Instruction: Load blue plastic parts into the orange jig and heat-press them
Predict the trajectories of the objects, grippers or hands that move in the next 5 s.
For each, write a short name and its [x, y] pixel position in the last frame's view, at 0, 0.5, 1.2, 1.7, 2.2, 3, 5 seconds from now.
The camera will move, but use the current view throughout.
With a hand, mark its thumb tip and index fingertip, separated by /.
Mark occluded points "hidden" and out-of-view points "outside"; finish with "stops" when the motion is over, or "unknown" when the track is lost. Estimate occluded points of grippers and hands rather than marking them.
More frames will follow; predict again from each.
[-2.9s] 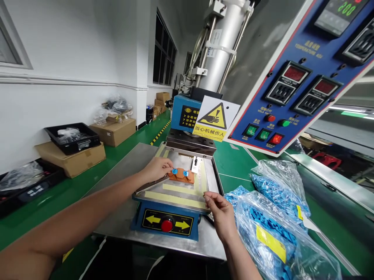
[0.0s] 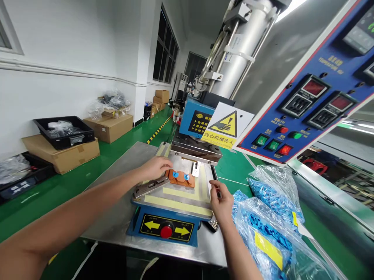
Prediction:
left hand: [168, 166]/[172, 169] [178, 189]/[184, 188] [190, 207]/[197, 208] [200, 211]/[206, 213] [220, 206]/[224, 208] [173, 181]/[176, 184] [168, 175]/[177, 177]
right hand: [214, 186]/[210, 182] [209, 217]/[205, 215] [209, 215]/[205, 213] [216, 210]/[212, 208] [224, 206]/[223, 203] [212, 217]/[210, 218] [215, 196]/[217, 195]

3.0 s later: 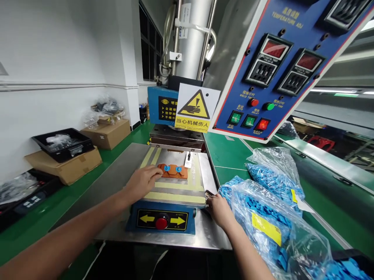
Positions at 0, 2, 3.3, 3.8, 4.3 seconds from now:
left hand: [161, 174]/[165, 176] [159, 170]/[169, 171] [123, 178]/[128, 177] stops
right hand: [209, 205]/[207, 207] [205, 183]/[207, 183] [173, 164]/[174, 167] [173, 164]/[175, 167] [178, 163]/[176, 167]

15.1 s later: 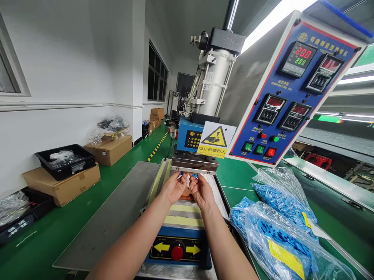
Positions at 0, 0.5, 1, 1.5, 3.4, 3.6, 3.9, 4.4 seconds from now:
small blue plastic part: [181, 173] [181, 174] [183, 186] [220, 234] hidden hidden hidden hidden
small blue plastic part: [195, 176] [195, 176] [193, 184] [225, 244] hidden hidden hidden hidden
left hand: [181, 171]/[182, 170] [181, 173]/[183, 171] [184, 183]/[183, 182] [224, 228]/[221, 228] outside outside outside [239, 253]/[238, 242]
right hand: [196, 173]/[196, 173] [195, 173]/[197, 172] [193, 180]/[192, 178] [224, 221]/[216, 227] [278, 234]/[280, 233] unknown

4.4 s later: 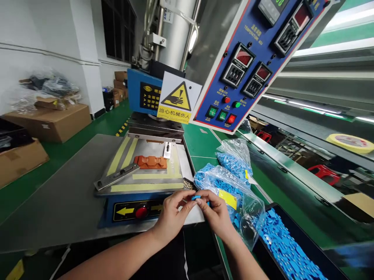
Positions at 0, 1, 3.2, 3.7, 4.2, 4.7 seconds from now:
small blue plastic part: [195, 198] [147, 159] hidden [146, 158] stops
small blue plastic part: [207, 204] [179, 214] [163, 178] [155, 160] stops
left hand: [193, 202]/[195, 194] [147, 159]/[150, 161] unknown
right hand: [198, 197]/[196, 196] [179, 210]/[175, 203] [161, 179]/[164, 176] [158, 160]/[155, 161] [156, 160]/[152, 158] [156, 157]/[151, 160]

